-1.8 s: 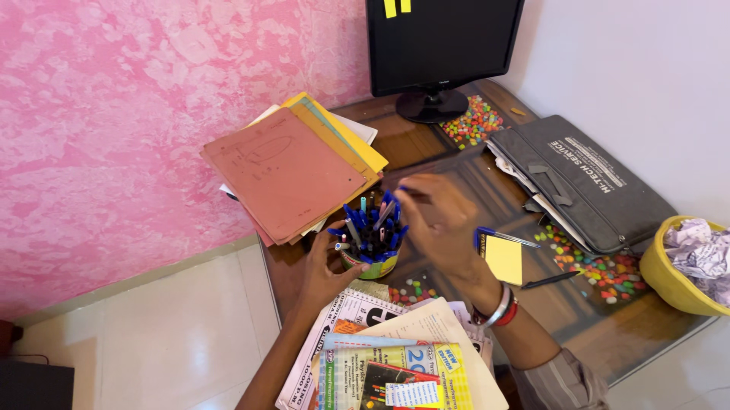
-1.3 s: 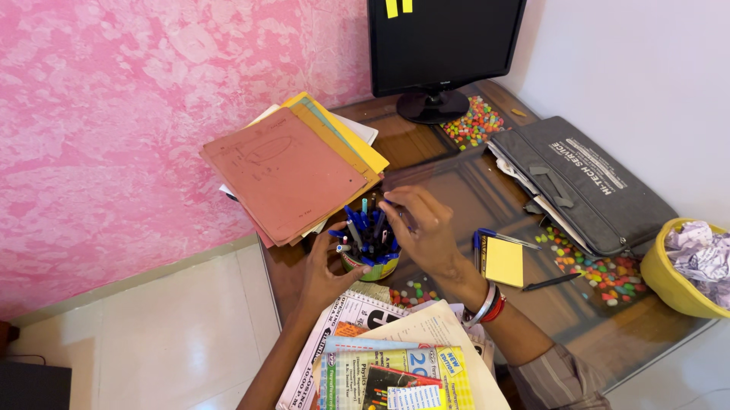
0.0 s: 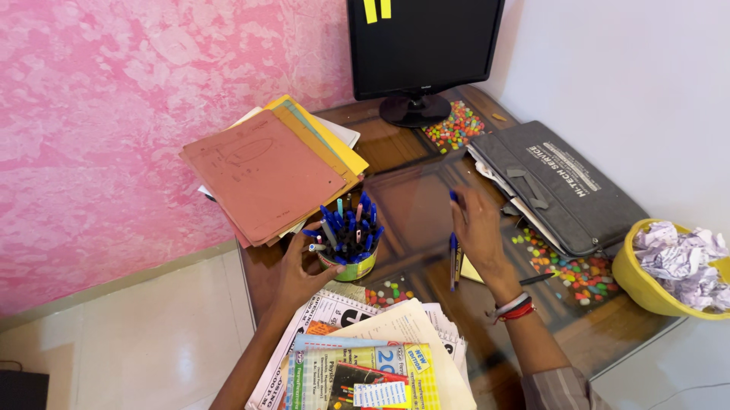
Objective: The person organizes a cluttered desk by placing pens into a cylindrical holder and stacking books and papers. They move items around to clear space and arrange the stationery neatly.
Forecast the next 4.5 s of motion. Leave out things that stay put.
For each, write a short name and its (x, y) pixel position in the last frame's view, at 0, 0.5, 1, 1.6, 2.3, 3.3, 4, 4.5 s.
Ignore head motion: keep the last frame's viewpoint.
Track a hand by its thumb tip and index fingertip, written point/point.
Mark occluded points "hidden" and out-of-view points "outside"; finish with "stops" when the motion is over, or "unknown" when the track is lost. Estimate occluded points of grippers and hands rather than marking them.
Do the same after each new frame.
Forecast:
blue-capped pen: (457, 205) (371, 192) (355, 202) hidden hidden hidden hidden hidden
blue-capped pen: (453, 259) (453, 259) (453, 259) (453, 259) (434, 243) (293, 208) hidden hidden
dark olive pen: (460, 263) (460, 263) (460, 263) (460, 263) (460, 263) (460, 263) (460, 263) (445, 254)
right hand: (453, 205)/(455, 192) (381, 182)/(385, 163) (357, 196)/(358, 180) (422, 201)/(417, 190) (439, 226)/(447, 202) (367, 201)/(368, 176) (429, 234)/(427, 224) (442, 251)/(448, 233)

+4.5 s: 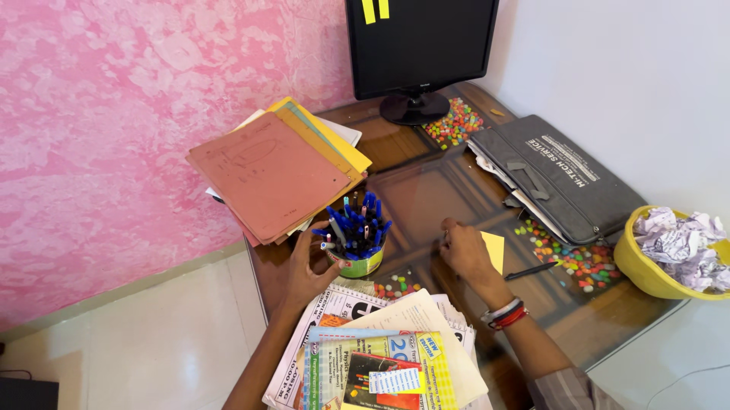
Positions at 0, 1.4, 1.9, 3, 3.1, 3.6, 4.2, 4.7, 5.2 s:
green and yellow pen holder: (356, 252) (347, 257) (353, 249) (370, 256) (371, 256) (366, 257) (368, 254) (403, 238) (407, 208)
dark olive pen: (447, 241) (210, 195) hidden hidden hidden hidden hidden hidden hidden
black pen: (532, 270) (532, 270) hidden (437, 230) (402, 219) (351, 216) (366, 194) hidden hidden
left hand: (346, 261)/(327, 221) (347, 266)/(321, 223) (342, 265)/(320, 226) (368, 277)/(347, 212) (369, 277)/(348, 212) (369, 277)/(349, 215) (369, 278)/(349, 213) (397, 255)/(380, 202) (393, 234)/(378, 190)
right hand: (443, 245)/(448, 227) (319, 209)/(316, 193) (424, 209)/(421, 196) (440, 236)/(454, 211) (417, 226)/(426, 202) (353, 216)/(353, 195) (386, 220)/(381, 204) (423, 258)/(438, 209) (408, 230)/(434, 191)

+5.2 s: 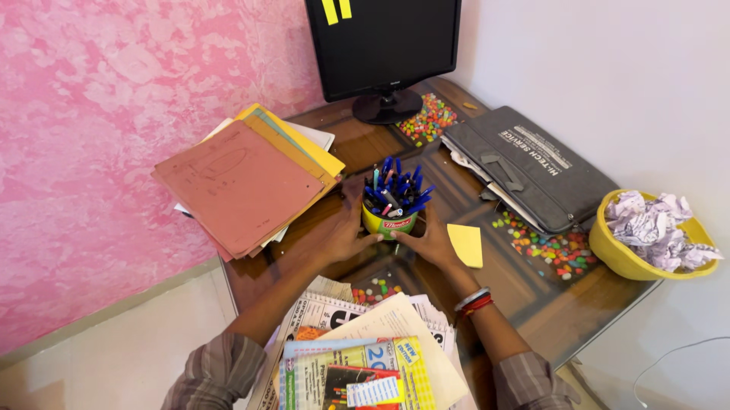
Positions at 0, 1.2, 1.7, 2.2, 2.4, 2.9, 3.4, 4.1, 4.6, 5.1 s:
green and yellow pen holder: (390, 212) (400, 191) stops
grey laptop bag: (528, 167) (528, 167) (528, 167) (528, 167) (528, 167) (532, 168) (526, 153) (506, 139) (511, 140) (519, 153)
yellow sticky note pad: (465, 245) (465, 245) (465, 245) (465, 245) (465, 245) (465, 245) (465, 245) (465, 245) (465, 245) (437, 273)
yellow-green checkered book: (359, 369) (359, 369) (359, 369) (358, 400) (354, 404) (347, 386) stops
small red and black notepad: (362, 388) (362, 388) (362, 388) (360, 403) (359, 407) (352, 408) stops
cream paper booklet: (394, 320) (394, 320) (394, 320) (370, 333) (391, 337) stops
left hand: (378, 239)/(360, 194) (325, 257)/(325, 227) outside/(269, 323) outside/(319, 336) outside/(319, 335) (397, 326)/(405, 276) (469, 230)/(482, 199) (482, 197)/(491, 177) (490, 217)/(496, 191) (430, 265)/(429, 249)
right hand: (393, 235)/(416, 193) (414, 212)/(426, 194) (429, 303)/(417, 277) (398, 383)/(399, 330) (419, 362)/(409, 328) (516, 227)/(544, 199) (515, 208)/(518, 199) (497, 197)/(499, 181) (501, 209)/(512, 189) (445, 268)/(445, 254)

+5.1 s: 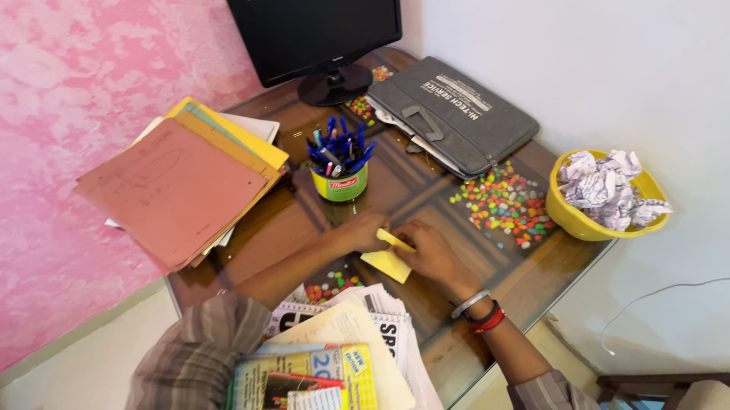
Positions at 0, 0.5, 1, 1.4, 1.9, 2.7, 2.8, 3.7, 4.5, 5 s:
yellow sticky note pad: (389, 256) (336, 283) (333, 306) (333, 306) hidden hidden hidden hidden hidden hidden
yellow-green checkered book: (305, 377) (305, 377) outside (345, 321) (324, 221) stops
small red and black notepad: (302, 393) (302, 393) (315, 406) (339, 312) (333, 222) stops
cream paper booklet: (342, 327) (342, 327) (305, 349) (324, 292) (331, 247) stops
blue and pink book: hidden hidden hidden outside outside (294, 291) stops
orange-red patterned book: hidden hidden hidden outside (280, 365) (255, 325) stops
green flower-cover notebook: hidden hidden hidden outside outside outside outside (331, 347) (342, 307) (349, 306)
white SRG Graphics spiral book: (382, 334) (382, 334) (382, 334) (382, 334) (382, 334) (312, 345) (312, 343) (329, 383) outside (279, 325)
left hand: (387, 247)/(386, 231) (310, 298)/(316, 258) outside/(294, 365) (311, 397)/(321, 308) outside/(278, 386) (257, 381)/(238, 328) (249, 379)/(230, 335) (264, 327)/(261, 303) (161, 387)/(146, 355) (154, 279)/(140, 260)
right hand: (396, 250)/(395, 236) (340, 279)/(335, 263) outside/(304, 357) (358, 382)/(330, 300) outside/(305, 405) outside outside/(299, 384) (347, 336)/(341, 307) (367, 316)/(350, 305) (387, 328)/(371, 296)

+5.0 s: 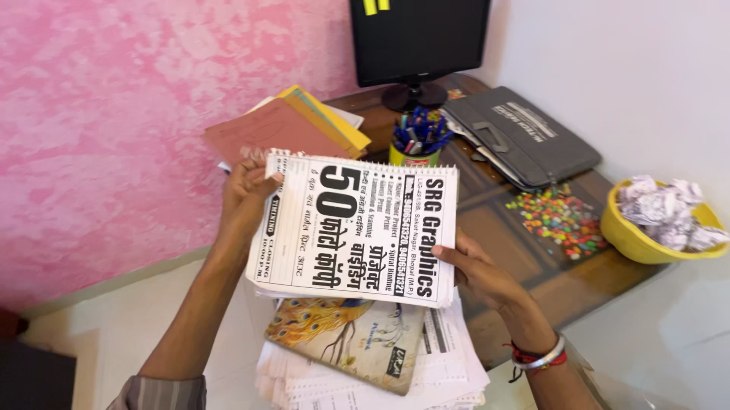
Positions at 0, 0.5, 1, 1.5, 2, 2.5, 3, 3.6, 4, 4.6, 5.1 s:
green flower-cover notebook: (408, 234) (409, 240) (413, 227) (413, 225) (417, 221) (415, 217) (408, 212) (421, 227) stops
white SRG Graphics spiral book: (356, 230) (468, 173) (520, 116) (510, 132) (511, 124) (508, 113) (522, 119) stops
peacock-cover notebook: (346, 336) (346, 336) (346, 336) (346, 336) (346, 336) (346, 336) (350, 331) (355, 318) (347, 308) (380, 237) (463, 200)
left hand: (279, 175)/(271, 162) (359, 159)/(372, 162) (418, 236)/(424, 212) (418, 234)/(422, 215) (419, 234)/(423, 214) (416, 227)/(419, 208) (351, 263)/(354, 226) (330, 269)/(318, 259) (321, 264)/(303, 240) (329, 200)/(296, 153) (415, 198)/(416, 169)
right hand: (437, 251)/(425, 233) (533, 221)/(524, 199) (543, 154)/(545, 142) (525, 161)/(528, 159) (526, 156)/(536, 152) (501, 159)/(513, 159) (402, 237)/(402, 234) (391, 281)/(387, 278) (406, 262)/(406, 250) (439, 262)/(439, 230) (514, 223)/(521, 196)

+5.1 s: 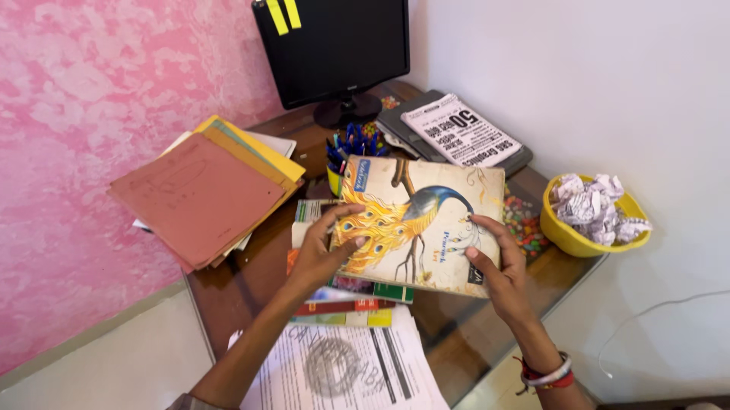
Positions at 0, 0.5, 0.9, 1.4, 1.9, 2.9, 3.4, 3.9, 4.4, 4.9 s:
blue and pink book: (336, 294) (336, 294) (336, 294) (336, 294) (336, 294) (326, 284) (372, 281) (374, 272) stops
green flower-cover notebook: (376, 289) (376, 289) (375, 253) (372, 255) (378, 261) (366, 272) (405, 246) (468, 173) (480, 136) (468, 137)
peacock-cover notebook: (417, 225) (479, 150) (467, 119) (460, 127) stops
left hand: (365, 239)/(362, 207) (388, 240)/(379, 207) (390, 251)/(388, 226) (388, 252)/(386, 239) (372, 245)/(372, 228) (338, 311)/(321, 250) (357, 302)/(340, 247) (379, 266)/(366, 237) stops
right hand: (470, 252)/(474, 221) (509, 175)/(523, 154) (481, 137)/(494, 124) (469, 147)/(482, 144) (426, 207)/(433, 201) (397, 269)/(406, 236) (444, 239)/(443, 229) (494, 195)/(500, 189) (495, 159)/(506, 154) (486, 165)/(491, 154)

